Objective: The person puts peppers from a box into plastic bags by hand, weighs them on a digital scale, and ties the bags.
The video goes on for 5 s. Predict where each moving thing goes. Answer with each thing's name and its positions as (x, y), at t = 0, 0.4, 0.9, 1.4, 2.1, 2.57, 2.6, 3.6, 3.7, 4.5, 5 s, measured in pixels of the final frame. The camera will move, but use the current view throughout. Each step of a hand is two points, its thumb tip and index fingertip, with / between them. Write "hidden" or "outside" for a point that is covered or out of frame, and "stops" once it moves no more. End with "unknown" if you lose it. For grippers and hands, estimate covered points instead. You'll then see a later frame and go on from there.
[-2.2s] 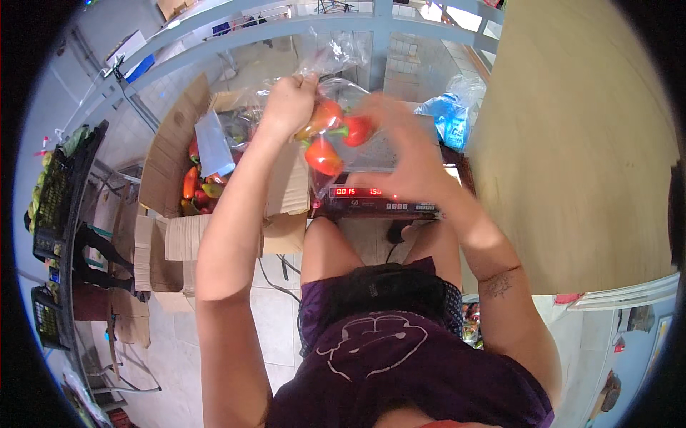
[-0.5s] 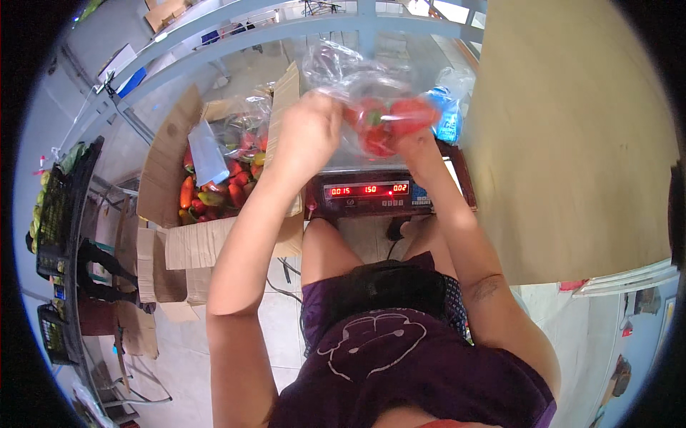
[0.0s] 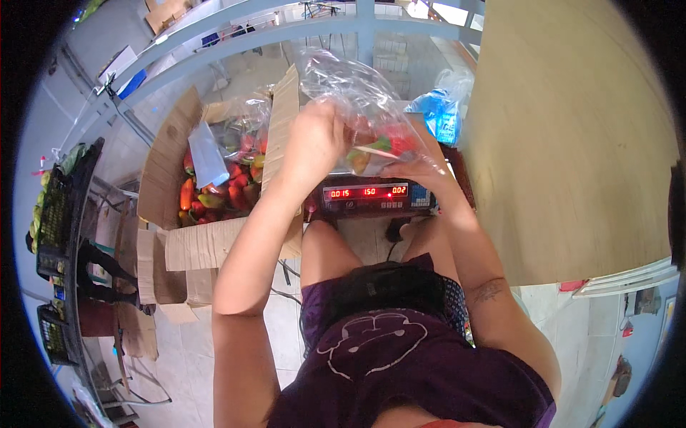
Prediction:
clear plastic bag filled with peppers: (377, 137) (387, 199) (390, 272) (340, 264) (317, 315) (493, 149) (487, 149) (366, 197) (366, 206) (365, 153) (486, 138)
left hand: (336, 116)/(335, 115) (385, 172)/(384, 154) (375, 248)/(362, 247) (352, 234)/(331, 239) (344, 277)/(330, 281) (464, 200)/(445, 186) (456, 207)/(438, 195) (340, 163)/(342, 167) (343, 162)/(345, 167) (351, 150)/(349, 152) (410, 124)/(410, 126)
right hand: (386, 174)/(392, 115) (375, 203)/(356, 173) (376, 250)/(363, 216) (425, 169)/(416, 153) (389, 246)/(400, 257) (414, 177)/(412, 186) (411, 181)/(409, 188) (384, 164)/(391, 164) (385, 161)/(392, 167) (378, 156)/(380, 155) (411, 136)/(392, 132)

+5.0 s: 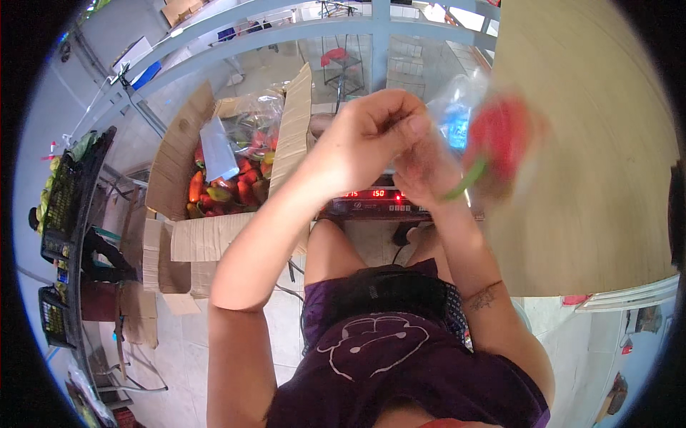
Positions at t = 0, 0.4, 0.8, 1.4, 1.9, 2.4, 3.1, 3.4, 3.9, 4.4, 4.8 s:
clear plastic bag filled with peppers: (495, 144) (393, 200) (376, 205) (351, 183) (353, 185) (350, 185) (354, 192) (355, 198) (362, 197) (360, 198) (366, 202)
left hand: (418, 127)/(418, 129) (382, 153)/(381, 157) (366, 146)/(366, 155) (320, 122)/(332, 127) (336, 138)/(343, 140) (327, 141)/(335, 144) (336, 153)/(339, 151) (335, 157)/(340, 153) (347, 155)/(346, 143) (348, 157)/(349, 146) (351, 161)/(352, 152)
right hand: (420, 139)/(401, 135) (396, 152)/(395, 143) (379, 159)/(376, 153) (342, 136)/(333, 127) (345, 146)/(334, 128) (344, 146)/(345, 138) (348, 156)/(347, 149) (349, 161)/(354, 157) (360, 151)/(365, 142) (356, 156)/(368, 144) (362, 160)/(370, 142)

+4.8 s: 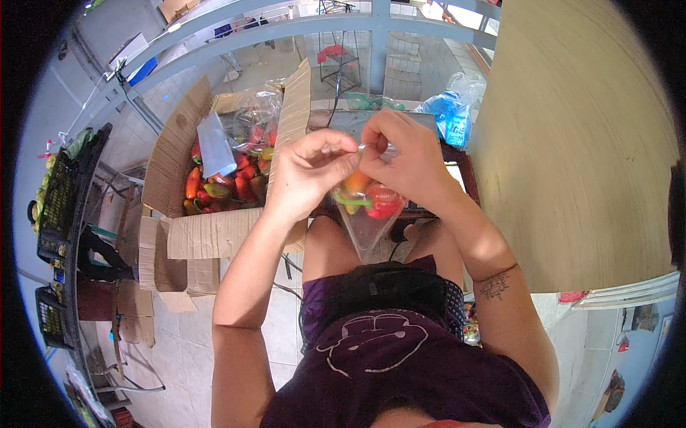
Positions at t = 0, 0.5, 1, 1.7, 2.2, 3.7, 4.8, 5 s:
clear plastic bag filled with peppers: (368, 198) (383, 201) (385, 216) (389, 218) (391, 219) (377, 227) (427, 280) (446, 301)
left hand: (353, 157)/(354, 148) (380, 160)/(384, 158) (377, 179)/(379, 169) (383, 179)/(381, 180) (395, 177)/(390, 177) (377, 190)/(363, 189) (451, 265)/(454, 249) (463, 277)/(467, 259)
right hand: (364, 156)/(372, 138) (400, 165)/(406, 157) (405, 180)/(405, 177) (407, 182)/(410, 178) (409, 182)/(413, 177) (383, 196)/(379, 181) (460, 249)/(461, 242) (480, 262)/(483, 258)

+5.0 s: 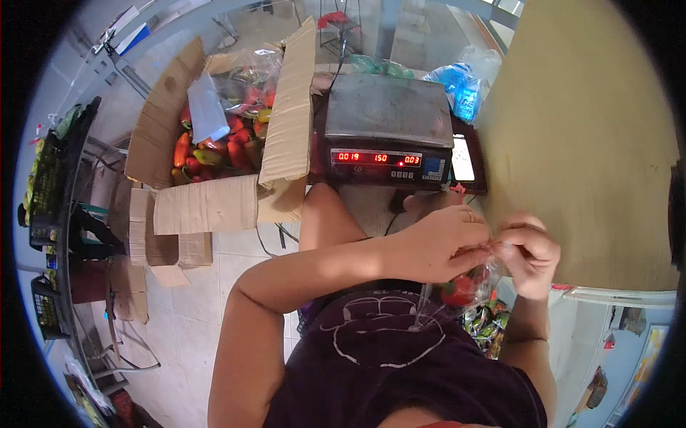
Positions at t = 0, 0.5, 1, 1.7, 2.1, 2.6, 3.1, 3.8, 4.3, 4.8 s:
clear plastic bag filled with peppers: (461, 287) (496, 334) (485, 331) hidden hidden hidden hidden hidden hidden hidden
empty clear plastic bag: (252, 78) (252, 78) (254, 71) (307, 63) (331, 119) (223, 111) (258, 118) (147, 142) (169, 178) (157, 164)
empty clear plastic bag: hidden hidden hidden (320, 49) (337, 109) (392, 99) (268, 100) hidden hidden hidden
left hand: (481, 262)/(486, 242) (218, 112)/(209, 98) (261, 97)/(250, 66) (282, 15)/(287, 48) (306, 54)/(325, 70) (172, 92)/(184, 91) (283, 141)/(268, 149) (166, 149)/(162, 151) (176, 177)/(175, 177) (179, 173)/(174, 166)
right hand: (499, 247)/(503, 244) (506, 320)/(511, 319) (486, 334)/(491, 331) (419, 163)/(443, 112) (345, 122)/(356, 73) (417, 82)/(401, 74) (287, 104)/(273, 86) (260, 176)/(249, 144) (267, 177)/(260, 156) (267, 179)/(264, 166)

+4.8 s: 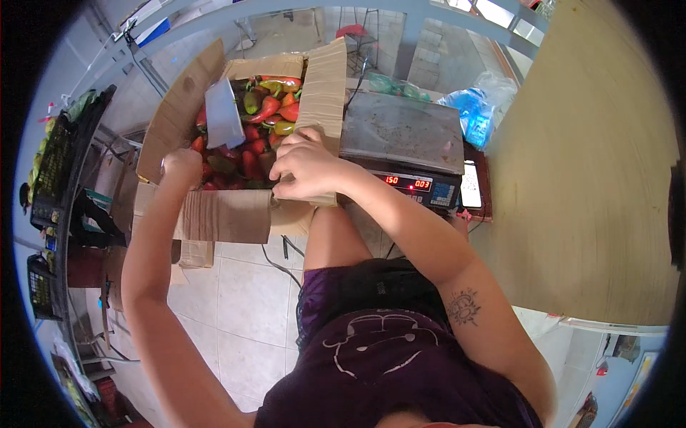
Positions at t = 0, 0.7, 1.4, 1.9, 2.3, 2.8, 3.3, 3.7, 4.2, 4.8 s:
empty clear plastic bag: (171, 167) (178, 139) (230, 137) (266, 109) (268, 130) (263, 102) (239, 135) (208, 93) (211, 107) (195, 135)
empty clear plastic bag: hidden hidden (335, 192) (352, 192) (289, 125) (264, 113) (244, 122) (255, 116) (249, 127) (222, 155)
flat stack of plastic bags: (223, 114) (223, 114) (223, 114) (223, 114) (223, 114) (223, 114) (223, 114) (223, 114) (223, 114) (211, 102)
left hand: (191, 175)/(187, 168) (186, 84)/(184, 84) (240, 106)/(231, 78) (257, 86)/(253, 113) (250, 76)/(275, 92) (251, 96)/(242, 126) (205, 121)/(209, 110) (215, 124)/(206, 107) (211, 136)/(205, 122) (196, 143)/(195, 145)
right hand: (281, 194)/(280, 180) (271, 178)/(268, 144) (297, 91)/(303, 87) (313, 86)/(323, 72) (284, 85)/(297, 74) (285, 68)/(282, 80) (267, 102)/(255, 91) (267, 85)/(263, 84) (294, 136)/(291, 116) (297, 137)/(298, 125)

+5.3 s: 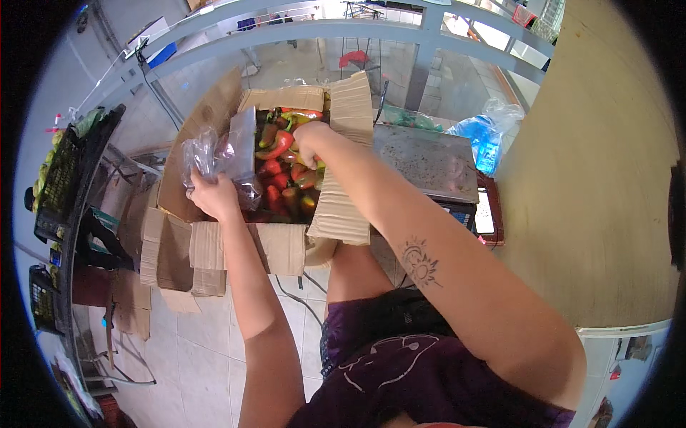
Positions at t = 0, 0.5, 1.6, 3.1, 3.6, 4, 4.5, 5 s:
empty clear plastic bag: (208, 158) (218, 154) (224, 150) stops
flat stack of plastic bags: (240, 144) (241, 144) (258, 137) (251, 140) (256, 136) (256, 138) stops
slim orange-red pepper: hidden hidden (412, 132) (395, 140) stops
green and red pepper: hidden hidden hidden hidden hidden (326, 67) (447, 161) (442, 166)
left hand: (218, 175)/(196, 167) (232, 164)/(203, 153) (233, 158)/(213, 153) (218, 159)/(203, 150) (219, 160)/(205, 152) stops
right hand: (317, 171)/(314, 153) (307, 159)/(301, 146) (407, 141)/(406, 127) (304, 137)/(302, 133) (301, 121)/(302, 118) (323, 80)/(331, 73) (447, 164)/(450, 153) (444, 145)/(445, 136)

